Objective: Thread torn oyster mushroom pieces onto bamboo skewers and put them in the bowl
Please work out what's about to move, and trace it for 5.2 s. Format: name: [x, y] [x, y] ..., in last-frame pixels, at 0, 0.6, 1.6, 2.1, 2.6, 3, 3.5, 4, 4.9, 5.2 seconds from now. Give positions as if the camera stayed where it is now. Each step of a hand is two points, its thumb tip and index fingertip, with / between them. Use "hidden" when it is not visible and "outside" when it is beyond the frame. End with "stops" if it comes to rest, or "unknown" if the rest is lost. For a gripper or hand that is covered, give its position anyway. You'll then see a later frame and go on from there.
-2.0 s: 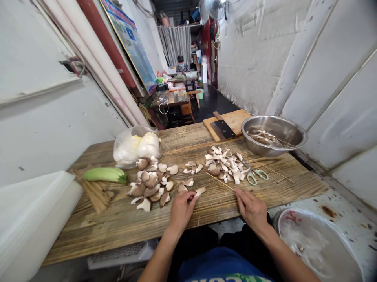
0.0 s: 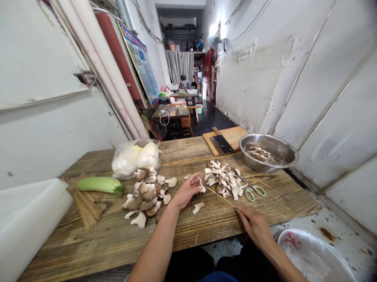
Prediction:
bamboo skewer: [223, 198] [217, 199] hidden hidden [214, 191] [233, 175] [216, 166] [200, 164] [214, 158] [214, 148]
left hand: [204, 187]/[202, 175] [195, 177]/[194, 174] unknown

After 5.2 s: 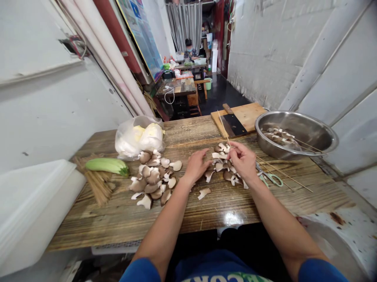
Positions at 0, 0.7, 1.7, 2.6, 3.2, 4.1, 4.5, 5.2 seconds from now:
bamboo skewer: [224, 131] [213, 145] [223, 163] [201, 156] [199, 160] [207, 151] [200, 159] [209, 148]
broad oyster mushroom piece: hidden [201, 151] [209, 156] [186, 152] [184, 147] [181, 148] [183, 150] [187, 149]
left hand: [212, 162]/[210, 152] [198, 153]/[198, 149] [206, 163]/[208, 150] [188, 152]/[187, 152] [182, 150]/[182, 151] [181, 150]/[179, 152] [185, 151]/[183, 154] [184, 152]/[182, 152]
right hand: [231, 151]/[227, 143] [220, 159]/[216, 154] [215, 159]/[216, 165] [209, 168]/[203, 160] [213, 172]/[205, 164] [216, 165]/[210, 155] [211, 172]/[204, 163] [221, 162]/[215, 153]

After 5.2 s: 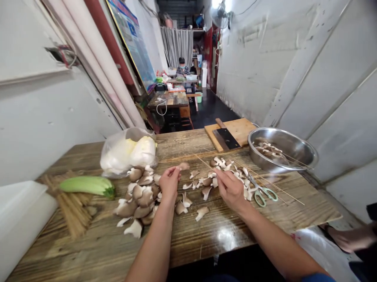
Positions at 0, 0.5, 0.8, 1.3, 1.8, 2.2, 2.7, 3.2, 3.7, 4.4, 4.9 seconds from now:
bamboo skewer: [208, 165] [234, 148] [237, 150] [230, 157] [225, 159] [224, 160] [205, 176] stops
broad oyster mushroom piece: [184, 166] [188, 176] stops
torn oyster mushroom piece: hidden hidden hidden hidden hidden [210, 162] [188, 164] stops
left hand: [180, 168]/[178, 168] [182, 175]/[183, 174] [207, 169]/[203, 165] [213, 169]/[210, 167] [218, 174]/[219, 169] [209, 157]/[209, 160] [185, 166]/[182, 163] [184, 167]/[181, 166] stops
right hand: [221, 179]/[214, 170] [244, 164]/[239, 155] [245, 160]/[242, 154] [236, 164]/[232, 159] [232, 166]/[229, 161] [232, 167]/[228, 162] [215, 185]/[209, 178] stops

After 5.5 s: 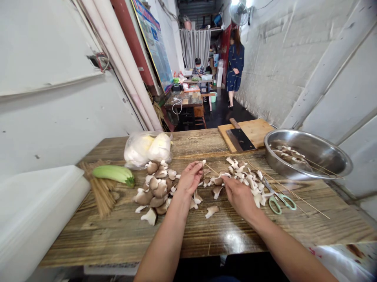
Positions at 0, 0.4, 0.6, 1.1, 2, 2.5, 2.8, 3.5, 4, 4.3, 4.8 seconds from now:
bamboo skewer: [218, 174] [217, 173] [215, 173] [213, 169] [213, 169] [209, 175] [208, 175] [210, 174] [211, 174] [214, 175] [215, 175]
broad oyster mushroom piece: [197, 172] [197, 172] [197, 172] [197, 172] [198, 168] [192, 160] [192, 159] [194, 158] [196, 159] [202, 160] [203, 160]
torn oyster mushroom piece: [203, 164] [213, 171] [209, 169] [219, 178] [218, 179] [215, 182] stops
left hand: [202, 164]/[199, 163] [213, 171]/[211, 169] [208, 167]/[205, 166] [221, 176]/[217, 175] [195, 170]/[195, 169] [190, 161]/[189, 163] [190, 160]/[189, 163] [193, 161]/[191, 163] [196, 162]/[193, 164] [202, 164]/[200, 165] [203, 164]/[202, 165]
right hand: [227, 184]/[220, 177] [225, 182]/[219, 179] [223, 182]/[218, 178] [224, 182]/[218, 181] [226, 180]/[224, 188] [222, 184]/[217, 186] [222, 184]/[217, 186] [222, 184]/[218, 186] [222, 183]/[219, 187] [223, 182]/[219, 186] [222, 183]/[220, 189]

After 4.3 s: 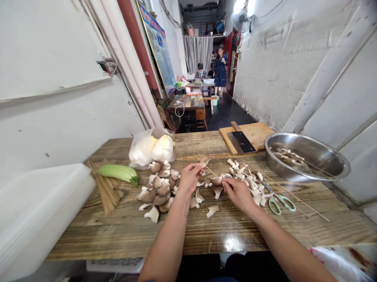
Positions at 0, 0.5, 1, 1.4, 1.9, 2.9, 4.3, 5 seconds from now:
bamboo skewer: [216, 175] [216, 175] [212, 171] [216, 165] [218, 163] [218, 164] [213, 172] [211, 175]
broad oyster mushroom piece: [204, 161] [205, 161] [218, 174] [223, 169] [225, 167] [225, 169] [219, 174] [217, 177]
torn oyster mushroom piece: [216, 181] [216, 181] [217, 182] [220, 176] [222, 174] [223, 175] [217, 181] [216, 184]
small oyster mushroom piece: hidden hidden hidden hidden hidden [196, 170] [193, 162] [194, 161]
left hand: [204, 165]/[202, 166] [205, 164]/[204, 166] [219, 177]/[216, 179] [209, 167]/[211, 168] [205, 175]/[205, 176] [198, 169]/[198, 169] [192, 164]/[191, 163] [192, 162]/[190, 161]
right hand: [224, 182]/[220, 186] [223, 183]/[221, 189] [224, 183]/[223, 191] [228, 177]/[227, 187] [230, 176]/[229, 185] [230, 177]/[228, 185] [224, 181]/[224, 189] [222, 184]/[220, 189]

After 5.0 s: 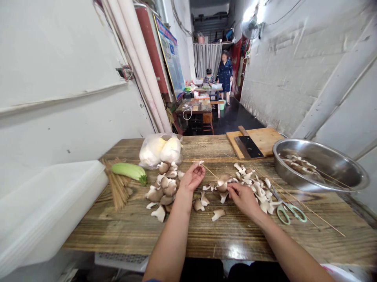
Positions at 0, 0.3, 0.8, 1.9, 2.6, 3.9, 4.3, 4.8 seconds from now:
bamboo skewer: [217, 178] [217, 178] [217, 177] [218, 170] [228, 164] [216, 176] stops
broad oyster mushroom piece: [223, 180] [223, 180] [224, 179] [227, 176] [234, 172] [225, 179] stops
torn oyster mushroom piece: [222, 187] [222, 187] [222, 187] [224, 183] [231, 177] [222, 186] stops
small oyster mushroom piece: [200, 164] [200, 164] [200, 164] [217, 176] [226, 170] [215, 180] stops
thin oyster mushroom piece: hidden hidden [207, 188] hidden [211, 186] [201, 163] stops
left hand: [198, 165]/[197, 163] [199, 164]/[198, 164] [201, 165]/[198, 165] [218, 171]/[218, 171] [213, 187]/[212, 186] [202, 165]/[201, 165] [200, 164]/[199, 164] [199, 163]/[199, 164]
right hand: [229, 188]/[226, 193] [229, 187]/[226, 193] [229, 187]/[227, 193] [231, 184]/[231, 193] [237, 179]/[235, 186] [228, 187]/[227, 194] [228, 187]/[226, 193] [228, 187]/[224, 192]

